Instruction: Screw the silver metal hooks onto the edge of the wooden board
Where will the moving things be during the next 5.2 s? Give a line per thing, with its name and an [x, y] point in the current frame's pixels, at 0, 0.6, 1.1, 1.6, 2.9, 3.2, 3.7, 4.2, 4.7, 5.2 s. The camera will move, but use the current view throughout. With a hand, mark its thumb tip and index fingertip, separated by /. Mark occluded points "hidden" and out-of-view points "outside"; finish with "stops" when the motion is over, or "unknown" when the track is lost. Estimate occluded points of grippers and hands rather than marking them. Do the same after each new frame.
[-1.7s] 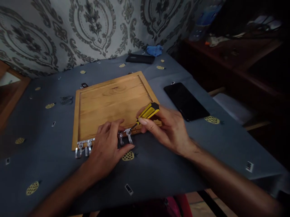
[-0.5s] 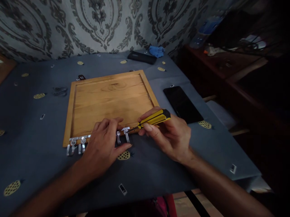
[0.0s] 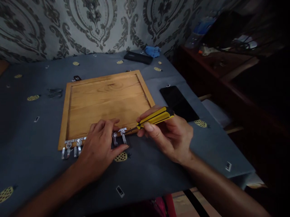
yellow and black screwdriver: [151, 119] [143, 119] [138, 118] [145, 118] [129, 115] [129, 113] [133, 115] [134, 115] [144, 114] [139, 116]
right hand: [141, 124]/[140, 122] [133, 124]/[137, 127] [126, 124]/[132, 129] [131, 122]/[137, 122] [113, 124]/[121, 122] [120, 119]/[124, 121] [127, 121]/[124, 115] [129, 122]/[124, 113] [134, 116]/[139, 121] [129, 118]/[135, 120]

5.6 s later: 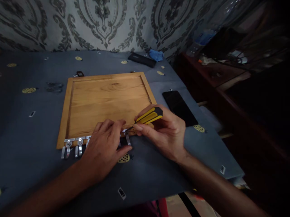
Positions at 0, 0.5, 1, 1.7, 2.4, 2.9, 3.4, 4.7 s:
yellow and black screwdriver: [145, 118] [158, 117] [152, 120] [140, 118] [145, 120] [147, 128] [162, 112] [158, 121]
right hand: [130, 125]/[139, 124] [145, 120]/[149, 120] [138, 127]/[144, 126] [125, 130]/[134, 125] [135, 138]/[138, 122] [133, 143]/[139, 124] [159, 109]/[155, 107] [149, 122]/[151, 122]

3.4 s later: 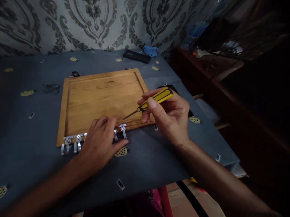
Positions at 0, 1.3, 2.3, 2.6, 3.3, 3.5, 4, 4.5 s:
yellow and black screwdriver: [150, 102] [146, 111] [144, 114] [154, 110] [148, 111] [148, 111] [145, 116] [149, 112]
right hand: [145, 100]/[144, 99] [138, 112]/[140, 113] [133, 117]/[140, 119] [150, 108]/[150, 116] [142, 110]/[142, 114] [140, 111]/[141, 117] [136, 120]/[134, 121] [144, 110]/[141, 114]

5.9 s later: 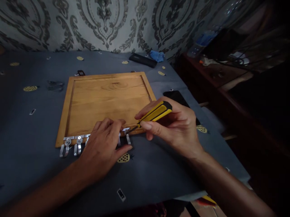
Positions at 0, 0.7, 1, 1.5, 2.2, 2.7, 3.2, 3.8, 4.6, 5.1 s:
yellow and black screwdriver: [151, 115] [163, 113] [158, 116] [143, 117] [150, 124] [162, 122] [153, 125] [144, 121] [156, 117] [152, 117]
right hand: [136, 124]/[143, 122] [154, 118]/[153, 115] [148, 122]/[149, 117] [124, 129]/[136, 120] [129, 132]/[145, 132] [140, 127]/[153, 127] [133, 131]/[146, 131] [129, 133]/[139, 127] [141, 121]/[149, 126] [138, 122]/[146, 128]

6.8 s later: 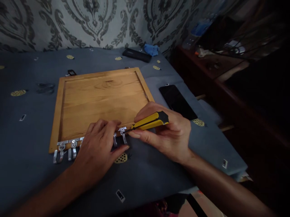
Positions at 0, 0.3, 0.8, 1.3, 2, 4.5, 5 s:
yellow and black screwdriver: [147, 122] [156, 119] [148, 122] [147, 120] [142, 124] [144, 121] [144, 122]
right hand: [125, 133]/[140, 131] [132, 130]/[149, 132] [126, 131]/[139, 132] [139, 129]/[129, 116] [130, 134]/[130, 124] [133, 123]/[140, 125] [133, 121]/[139, 127]

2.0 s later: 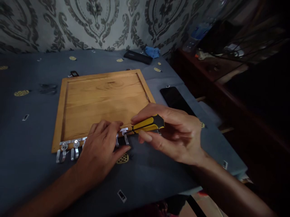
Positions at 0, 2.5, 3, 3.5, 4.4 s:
yellow and black screwdriver: [145, 125] [147, 122] [147, 123] [150, 123] [161, 121]
right hand: [134, 135]/[134, 125] [136, 124]/[143, 126] [136, 122]/[141, 128] [137, 125]/[145, 125] [147, 124]/[153, 122]

